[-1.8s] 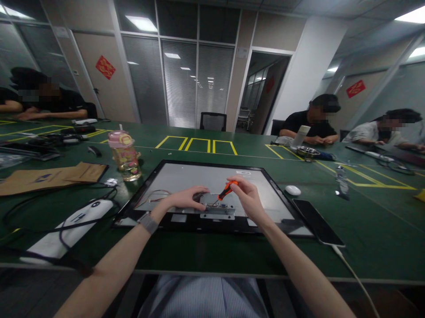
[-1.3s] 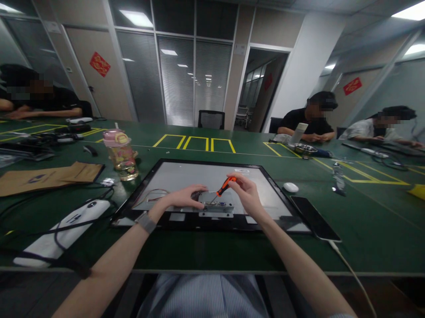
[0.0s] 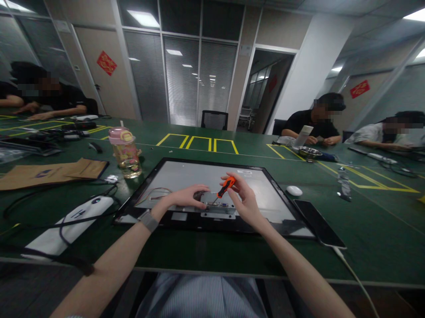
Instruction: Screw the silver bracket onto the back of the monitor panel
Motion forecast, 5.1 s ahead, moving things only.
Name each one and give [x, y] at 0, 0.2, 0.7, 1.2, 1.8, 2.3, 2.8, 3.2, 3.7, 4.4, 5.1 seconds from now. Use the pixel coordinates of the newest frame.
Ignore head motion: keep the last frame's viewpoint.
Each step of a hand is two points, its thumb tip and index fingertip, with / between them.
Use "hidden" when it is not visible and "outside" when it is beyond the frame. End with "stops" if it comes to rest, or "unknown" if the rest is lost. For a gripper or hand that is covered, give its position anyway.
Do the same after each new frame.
orange and black screwdriver: [222, 191] [222, 191] [222, 192] [221, 192] [221, 193] [221, 192] [221, 192] [221, 192] [221, 191] [221, 191] [238, 186]
right hand: [228, 190]/[227, 174] [225, 190]/[227, 176] [226, 191]/[227, 177] [224, 194]/[224, 180] [224, 194]/[223, 179] [222, 195]/[224, 178] [222, 195]/[225, 178] [223, 194]/[225, 179] [222, 196]/[223, 180] [224, 194]/[227, 175] [240, 182]/[246, 166]

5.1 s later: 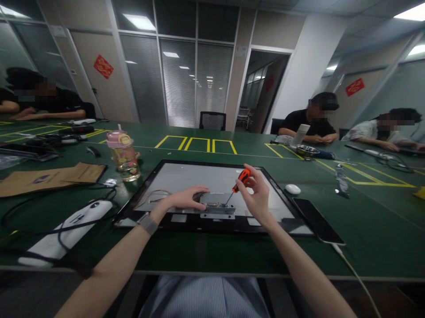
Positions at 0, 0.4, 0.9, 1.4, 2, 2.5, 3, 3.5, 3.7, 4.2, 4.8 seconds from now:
right hand: [239, 182]/[244, 166] [234, 185]/[236, 170] [233, 186]/[234, 172] [235, 186]/[233, 178] [239, 181]/[234, 173] [234, 185]/[236, 182] [238, 183]/[235, 183] [233, 185]/[231, 176] [236, 183]/[234, 173] [234, 184]/[235, 170] [231, 187]/[231, 173]

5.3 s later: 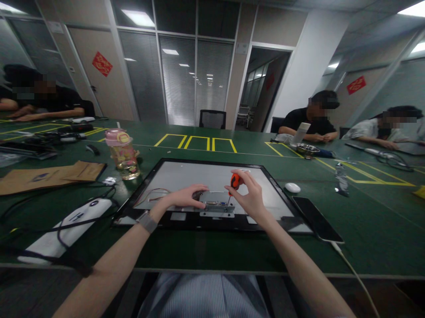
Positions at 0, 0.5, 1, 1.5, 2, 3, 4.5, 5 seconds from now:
orange and black screwdriver: [232, 187] [232, 187] [231, 187] [233, 187] [233, 187] [233, 186] [224, 187] [223, 187]

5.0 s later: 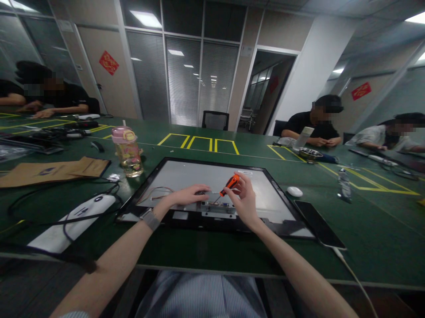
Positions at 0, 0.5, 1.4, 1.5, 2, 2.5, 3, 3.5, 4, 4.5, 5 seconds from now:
right hand: [226, 189]/[234, 175] [224, 191]/[230, 175] [226, 189]/[227, 176] [228, 187]/[228, 172] [227, 190]/[228, 172] [227, 190]/[229, 173] [228, 190]/[228, 174] [226, 191]/[228, 174] [226, 190]/[228, 175] [224, 192]/[228, 175] [223, 193]/[225, 178]

